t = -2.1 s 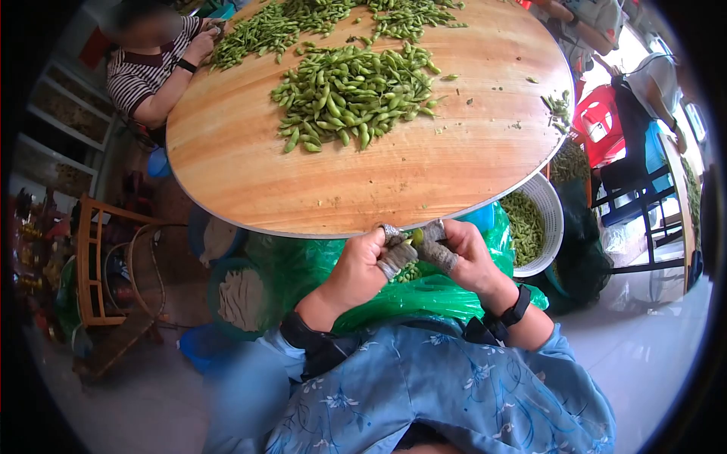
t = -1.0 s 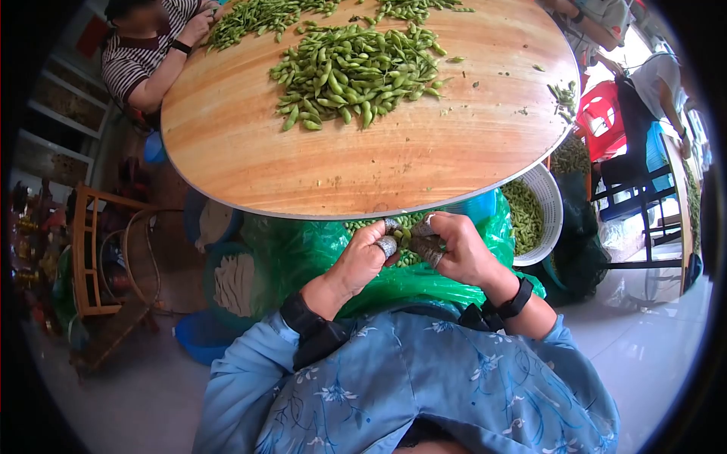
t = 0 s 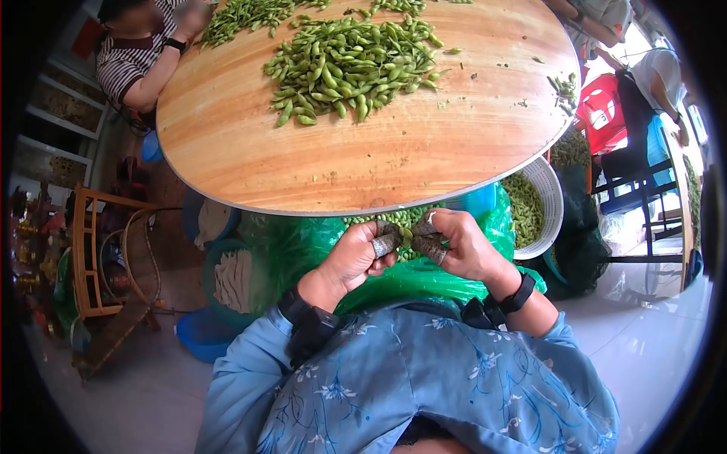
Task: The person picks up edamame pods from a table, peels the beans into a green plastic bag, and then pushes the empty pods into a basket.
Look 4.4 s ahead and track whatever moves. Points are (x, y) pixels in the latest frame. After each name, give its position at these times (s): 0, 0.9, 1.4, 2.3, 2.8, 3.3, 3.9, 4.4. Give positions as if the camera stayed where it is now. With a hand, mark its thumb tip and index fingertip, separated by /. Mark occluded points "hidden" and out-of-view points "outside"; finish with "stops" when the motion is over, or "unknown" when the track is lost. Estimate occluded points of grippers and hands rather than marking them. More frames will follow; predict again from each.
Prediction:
green edamame pod: (407, 235) (415, 235) (423, 224) (409, 246) hidden hidden hidden hidden
left hand: (396, 237)/(398, 239) (399, 236)/(403, 233) (414, 232)/(418, 225) (404, 250)/(403, 242) (415, 258)/(413, 247) (386, 254)/(393, 246) (329, 73)/(318, 77) (327, 91)/(323, 87)
right hand: (422, 245)/(428, 238) (428, 234)/(426, 235) (422, 239)/(419, 230) (420, 259)/(419, 244) (410, 265)/(414, 250) (469, 233)/(464, 219) (521, 204)/(521, 194) (476, 206)/(463, 190)

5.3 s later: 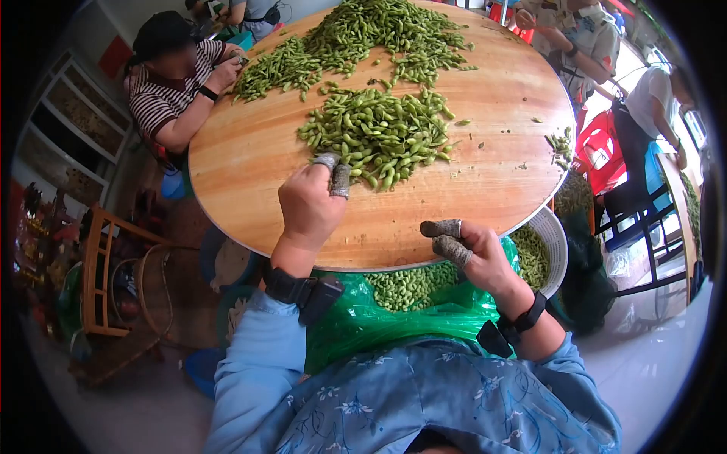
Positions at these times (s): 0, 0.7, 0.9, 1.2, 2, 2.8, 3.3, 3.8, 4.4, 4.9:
green edamame pod: hidden (426, 248) (428, 249) (428, 257) (431, 260) (427, 263) (427, 271) (418, 290) hidden hidden
left hand: (341, 174)/(336, 169) (405, 264)/(411, 248) (404, 270)/(413, 251) (408, 272)/(409, 260) (422, 269)/(428, 265) (418, 265)/(422, 267) (429, 266)/(433, 274) (414, 292)/(419, 287) (389, 277)/(384, 253) (323, 205)/(321, 203)
right hand: (438, 243)/(427, 229) (446, 248)/(431, 246) (444, 251)/(431, 252) (441, 257)/(435, 258) (448, 260)/(440, 259) (438, 269)/(431, 267) (441, 276)/(437, 272) (433, 298)/(436, 290) (534, 256)/(537, 243) (476, 269)/(471, 262)

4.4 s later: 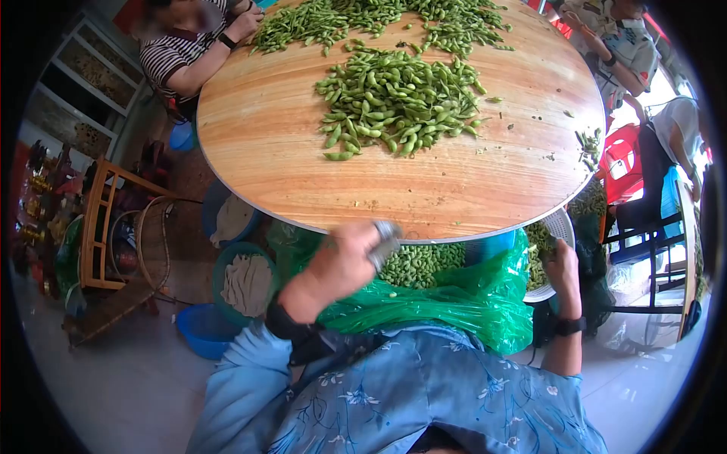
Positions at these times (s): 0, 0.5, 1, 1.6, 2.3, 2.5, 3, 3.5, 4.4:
green edamame pod: (337, 155) (329, 152) (436, 244) (438, 255) (439, 247) (437, 250) (438, 253) hidden hidden
left hand: (399, 252)/(398, 225) (335, 164)/(334, 162) (424, 254)/(422, 236) (434, 269)/(433, 251) (426, 249)/(434, 255) (415, 235)/(433, 258) (431, 261)/(430, 270) (411, 283)/(428, 269) (358, 144)/(355, 136)
right hand: (547, 253)/(552, 240) (493, 257)/(488, 248) (457, 247)/(442, 245) (450, 252)/(440, 253) (452, 257)/(442, 251) (450, 264)/(441, 256) (447, 277)/(440, 270) (443, 278)/(436, 270) (500, 243)/(495, 236)

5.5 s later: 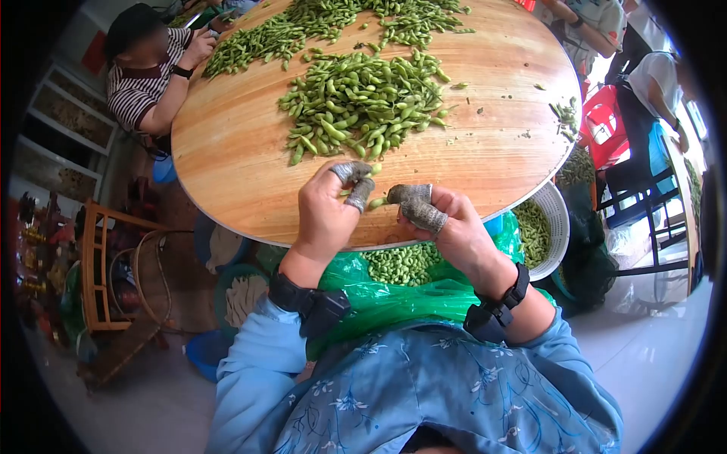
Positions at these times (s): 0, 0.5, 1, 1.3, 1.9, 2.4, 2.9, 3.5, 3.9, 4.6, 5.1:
green edamame pod: (374, 169) (404, 202) (411, 214) (410, 220) (410, 232) (416, 252) hidden hidden hidden hidden hidden
green edamame pod: (377, 203) (377, 203) (377, 203) (377, 203) (377, 203) (377, 203) (377, 203) (405, 207) (427, 233) (425, 237) (426, 241)
left hand: (370, 183)/(366, 169) (392, 225)/(388, 205) (400, 235)/(393, 217) (390, 239)/(398, 218) (419, 236)/(407, 228) (411, 255)/(417, 253) (405, 282)/(408, 268) (385, 219)/(389, 218) (407, 241)/(410, 246) (412, 253)/(411, 241) (404, 258)/(409, 240)
right hand: (409, 206)/(395, 199) (421, 217)/(406, 216) (418, 225)/(411, 225) (417, 229)/(411, 228) (419, 240)/(417, 240) (425, 261)/(426, 262) (518, 240)/(516, 229) (447, 230)/(435, 222) (434, 239)/(424, 243) (429, 247)/(425, 245) (428, 251)/(424, 248)

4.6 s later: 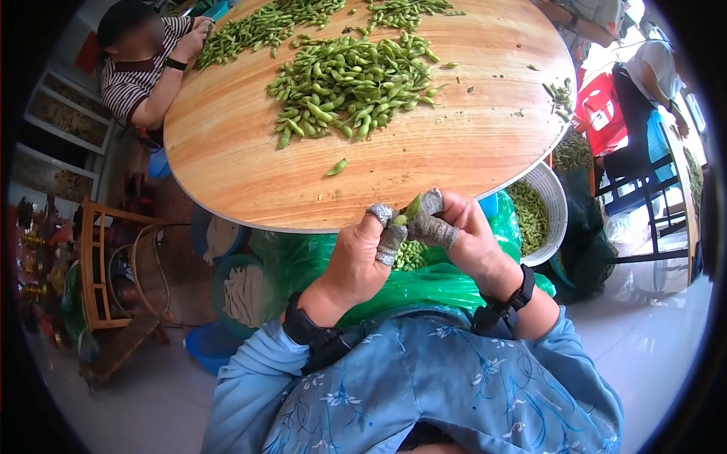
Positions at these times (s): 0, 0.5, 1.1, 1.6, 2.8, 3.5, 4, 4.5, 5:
green edamame pod: (408, 211) (408, 216) (408, 221) (410, 242) hidden hidden hidden hidden hidden
green edamame pod: (337, 168) (337, 168) (337, 168) (337, 168) (401, 216) (410, 216) (413, 216) (414, 220) hidden
left hand: (399, 231)/(397, 219) (392, 238)/(396, 219) (410, 234)/(412, 231) (395, 255)/(413, 238) (395, 221)/(394, 212) (390, 220)/(393, 214) (400, 230)/(398, 213) (402, 223)/(403, 228) (404, 248)/(412, 232)
right hand: (416, 224)/(412, 222) (415, 229)/(412, 226) (416, 232)/(415, 231) (422, 255)/(424, 251) (422, 214)/(411, 205) (424, 219)/(416, 217) (427, 220)/(419, 218) (422, 234)/(418, 229) (443, 249)/(437, 239)

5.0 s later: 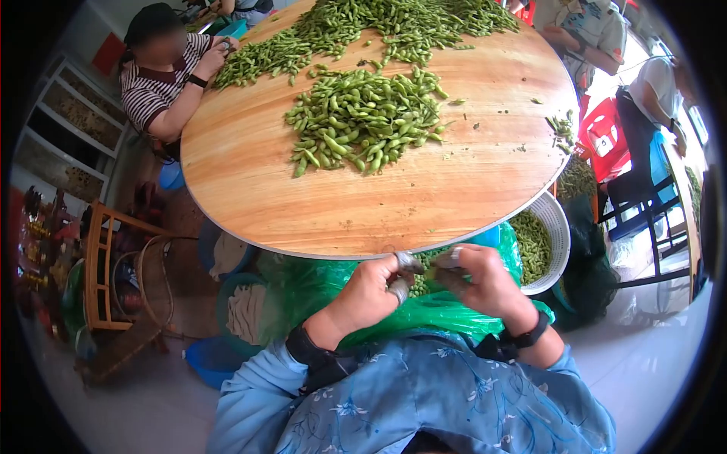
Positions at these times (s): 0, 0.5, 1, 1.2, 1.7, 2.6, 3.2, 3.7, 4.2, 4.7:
green edamame pod: hidden hidden hidden hidden hidden (417, 235) (417, 241) (413, 245) (413, 249) (395, 255)
left hand: (409, 276)/(417, 262) (343, 142)/(328, 148) (332, 156)/(326, 155) (343, 152)/(333, 154) (335, 182)/(331, 176) (403, 256)/(400, 240) (400, 260)/(400, 245) (398, 252)/(401, 244) (409, 262)/(402, 249) (385, 260)/(392, 247)
right hand: (444, 278)/(439, 269) (539, 249)/(540, 239) (448, 244)/(445, 233) (437, 245)/(437, 237) (428, 237)/(423, 228) (433, 237)/(418, 236) (428, 242)/(419, 242) (426, 248)/(417, 247) (421, 255)/(419, 257) (412, 267)/(410, 259)

